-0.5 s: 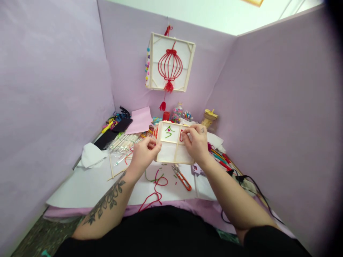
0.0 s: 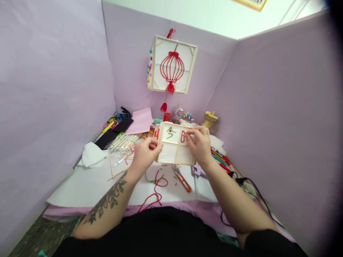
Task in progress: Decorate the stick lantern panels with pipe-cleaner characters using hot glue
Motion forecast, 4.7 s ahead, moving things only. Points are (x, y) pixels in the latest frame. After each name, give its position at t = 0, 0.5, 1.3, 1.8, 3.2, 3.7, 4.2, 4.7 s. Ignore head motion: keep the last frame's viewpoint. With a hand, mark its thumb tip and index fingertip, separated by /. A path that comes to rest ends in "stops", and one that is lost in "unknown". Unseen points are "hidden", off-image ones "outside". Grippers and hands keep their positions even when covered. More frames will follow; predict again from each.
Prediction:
right hand: (187, 134)/(186, 134) (185, 134)/(184, 136) (193, 133)/(193, 135) (186, 137)/(185, 138) (186, 147)/(183, 138) (184, 148)/(182, 137) (189, 146)/(188, 133) (188, 147)/(188, 137)

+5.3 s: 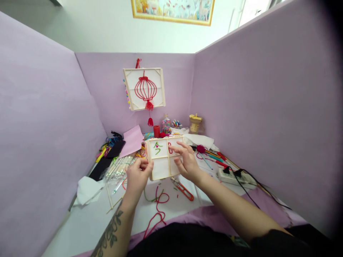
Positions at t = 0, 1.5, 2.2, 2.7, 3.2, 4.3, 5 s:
left hand: (152, 162)/(149, 165) (152, 162)/(149, 165) (152, 162)/(149, 165) (153, 162)/(149, 165) (152, 161)/(149, 164) (151, 159)/(149, 161) (151, 183)/(151, 185)
right hand: (175, 158)/(172, 149) (179, 159)/(176, 152) (180, 160)/(177, 153) (179, 161)/(176, 154) (201, 154)/(205, 158) (181, 159)/(185, 155) (190, 171)/(191, 172)

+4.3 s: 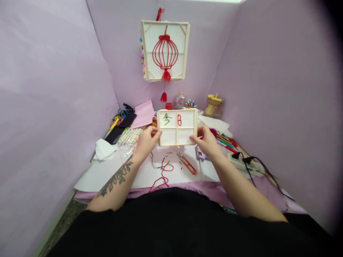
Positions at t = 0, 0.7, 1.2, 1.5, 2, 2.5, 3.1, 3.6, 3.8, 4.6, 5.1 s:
long red yarn strand: (163, 174) (163, 174) (163, 174) (163, 174) (163, 174) (159, 180) (167, 177) (197, 155) (185, 159) (175, 171) (177, 171)
green yarn strand: (155, 166) (157, 166) (158, 162) (159, 161) (162, 157) stops
left hand: (161, 131)/(158, 132) (158, 152)/(158, 154) (157, 140)/(156, 144) (161, 142)/(159, 141) (139, 136)/(140, 136) (152, 142)/(153, 144) (175, 160)/(177, 151) (148, 155)/(145, 162) (138, 160)/(136, 166) (175, 152)/(174, 157) (173, 164)/(175, 167)
right hand: (191, 135)/(196, 132) (197, 149)/(197, 150) (198, 159)/(201, 162) (195, 161)/(196, 165) (190, 165)/(188, 167) (164, 171)/(160, 170) (188, 141)/(190, 145) (259, 138)/(265, 141) (236, 145)/(237, 147) (181, 153)/(177, 151) (185, 155)/(182, 157)

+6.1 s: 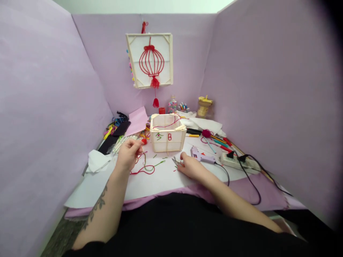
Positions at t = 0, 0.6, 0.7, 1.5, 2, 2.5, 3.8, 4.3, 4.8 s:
stick-frame lantern box with green and red characters: (168, 133) (168, 133) (168, 134) (166, 139) stops
lilac hot glue gun: (202, 156) (199, 156) (197, 155) (191, 145) (185, 133) (185, 133) (185, 134) (184, 134) (183, 135)
orange thread snips: (180, 166) (185, 171) stops
left hand: (143, 141)/(137, 148) (154, 146)/(150, 142) (155, 144)/(153, 144) (151, 143)/(145, 151) stops
right hand: (180, 168)/(180, 161) (204, 163)/(202, 155) (202, 162)/(200, 155) unknown

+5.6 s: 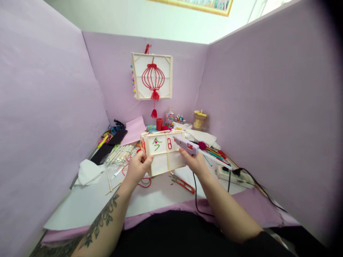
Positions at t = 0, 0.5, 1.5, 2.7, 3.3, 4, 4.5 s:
stick-frame lantern box with green and red characters: (165, 152) (165, 153) (165, 153) (165, 153) (165, 153) (161, 148) (158, 145)
lilac hot glue gun: (187, 146) (187, 146) (189, 146) (188, 147) (188, 148) (200, 159) (187, 173)
right hand: (180, 148)/(181, 145) (180, 148)/(181, 145) (181, 148)/(182, 147) (181, 151)/(182, 151) (181, 152)/(180, 149) (199, 166)/(198, 153) (181, 177)/(176, 173)

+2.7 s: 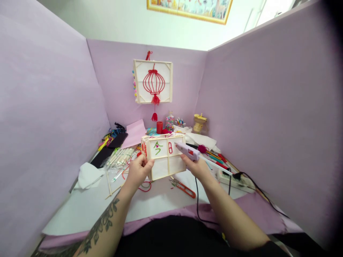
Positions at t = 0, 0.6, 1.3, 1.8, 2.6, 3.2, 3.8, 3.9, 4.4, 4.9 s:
stick-frame lantern box with green and red characters: (166, 156) (166, 157) (162, 151) (158, 148) (153, 144) (153, 144) (157, 146) (158, 149) (160, 152) (161, 154)
long red yarn strand: (145, 187) (145, 187) (145, 187) (145, 187) (138, 188) (148, 183) (142, 185) (162, 180) (168, 181) (180, 184)
green yarn strand: hidden hidden (154, 180) (154, 180) (154, 180) (153, 173) (149, 177) (151, 182) (154, 190) (166, 193)
lilac hot glue gun: (189, 151) (188, 152) (201, 163) (188, 177) (188, 177) (188, 177) (188, 177) (188, 177) (188, 177) hidden
left hand: (152, 160)/(145, 167) (153, 160)/(145, 168) (147, 156)/(141, 164) unknown
right hand: (182, 155)/(182, 155) (182, 156)/(180, 153) (200, 169)/(198, 157) (182, 180)/(177, 177) (152, 176)/(152, 176) (168, 171)/(167, 172) (166, 182)/(168, 185) (199, 166)/(201, 169) (175, 140)/(176, 142) (175, 141)/(176, 143)

